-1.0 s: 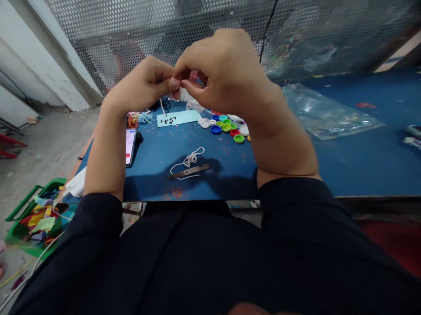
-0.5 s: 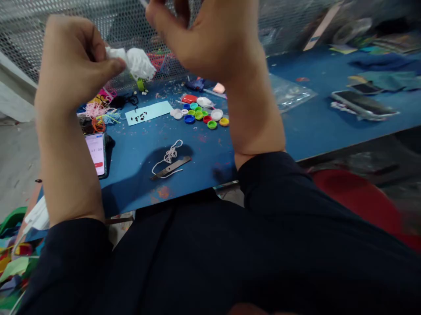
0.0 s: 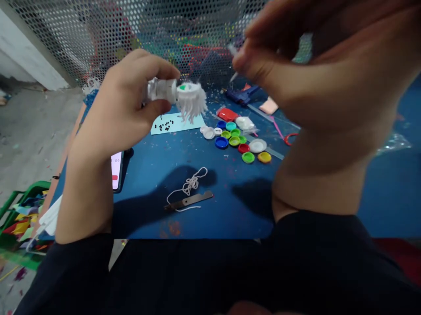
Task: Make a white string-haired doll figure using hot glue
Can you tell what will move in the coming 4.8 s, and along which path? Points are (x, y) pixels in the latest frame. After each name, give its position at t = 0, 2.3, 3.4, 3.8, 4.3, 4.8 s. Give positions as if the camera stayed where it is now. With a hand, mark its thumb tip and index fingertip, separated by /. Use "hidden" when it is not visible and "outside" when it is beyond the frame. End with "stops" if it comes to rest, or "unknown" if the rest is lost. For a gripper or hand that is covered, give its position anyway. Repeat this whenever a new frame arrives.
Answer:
white string-haired doll figure: (178, 94) (177, 113) (173, 115) (175, 121) (181, 132) (178, 152)
left hand: (161, 111)/(180, 81) (168, 147)/(190, 82) (164, 150)/(189, 89) (167, 153)/(194, 92) (161, 144)/(182, 127) (181, 147)/(182, 139)

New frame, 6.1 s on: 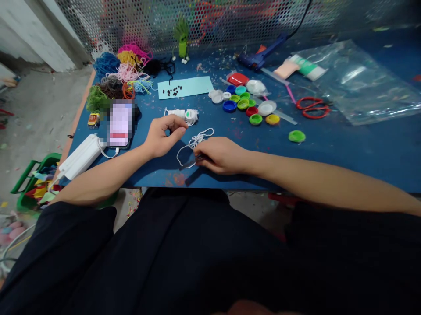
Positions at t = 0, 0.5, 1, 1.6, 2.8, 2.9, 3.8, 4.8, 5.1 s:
flat metal blade: (199, 158) (207, 157) (216, 130) (215, 138) (213, 139) (217, 132) (216, 133) (203, 128) (196, 134)
left hand: (183, 129)/(185, 130) (191, 134)/(193, 135) (203, 143)/(199, 146) (208, 145)/(201, 152) (196, 146)/(194, 154) (194, 143)/(199, 148) (194, 139)/(194, 146) (187, 128)/(183, 136) (198, 141)/(191, 147)
right hand: (198, 161)/(197, 160) (197, 152)/(200, 154) (200, 134)/(202, 142) (198, 137)/(200, 142) (197, 143)/(199, 145) (199, 140)/(202, 143) (200, 138)/(207, 137) (205, 133)/(206, 134) (199, 140)/(200, 142)

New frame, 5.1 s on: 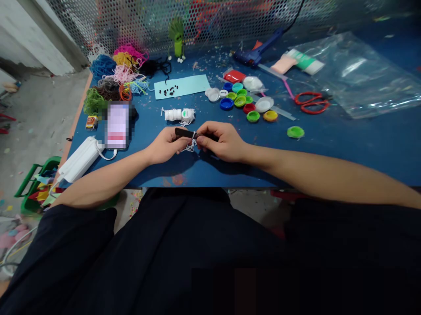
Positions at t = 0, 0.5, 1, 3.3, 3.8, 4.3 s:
white string-haired doll figure: (179, 116) (179, 116) (179, 116) (184, 16) (192, 70) (200, 65)
tangled white string: (192, 144) (194, 139) (199, 138) (192, 141) stops
flat metal blade: (191, 134) (213, 114) (223, 106) (203, 157) stops
blue hot glue gun: (256, 53) (256, 53) (256, 53) outside outside outside
left hand: (194, 140)/(187, 147) (187, 135)/(185, 144) (196, 151)/(195, 153) outside/(140, 3) (184, 44)/(165, 69) (193, 44)/(174, 64)
right hand: (195, 140)/(197, 141) (201, 130)/(205, 127) (206, 120)/(209, 127) outside outside outside

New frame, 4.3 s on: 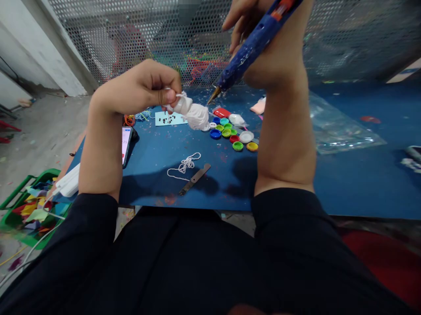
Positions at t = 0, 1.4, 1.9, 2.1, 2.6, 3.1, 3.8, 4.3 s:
white string-haired doll figure: (190, 112) (189, 112) (186, 109) (186, 114) (185, 117) (182, 109) (170, 76) (158, 45)
blue hot glue gun: (257, 44) (249, 51) (264, 44) (231, 55) (234, 97) hidden hidden hidden
left hand: (184, 102)/(172, 108) (180, 103)/(170, 108) (178, 100)/(168, 106) (175, 107)/(169, 110) (174, 111)/(173, 115) (172, 106)/(171, 109) (171, 81)/(160, 82) (169, 64)/(153, 18)
right hand: (211, 52)/(220, 35) (225, 35)/(222, 48) (238, 22)/(242, 17) (226, 63)/(229, 57) (239, 97)/(241, 96) (182, 95)/(176, 79) (186, 66)/(187, 67) (203, 47)/(197, 50)

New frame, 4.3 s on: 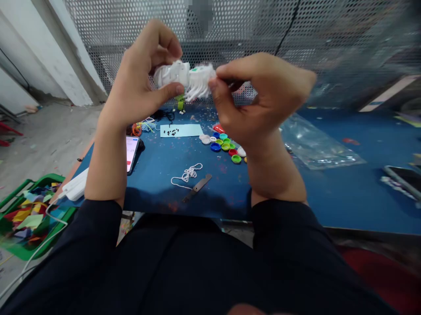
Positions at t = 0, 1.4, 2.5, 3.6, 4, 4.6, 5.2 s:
white string-haired doll figure: (185, 79) (185, 76) (194, 126) (181, 150) stops
tangled white string: (189, 174) (189, 174) (189, 174) (198, 170) stops
flat metal blade: (197, 187) (197, 187) (197, 187) (204, 185) (206, 181) (213, 162) (212, 166)
left hand: (189, 90)/(177, 57) (191, 87)/(185, 64) (182, 128)/(189, 120) (190, 183)/(190, 186) (194, 181)/(193, 177) (199, 179)/(199, 178) (203, 181)/(195, 188)

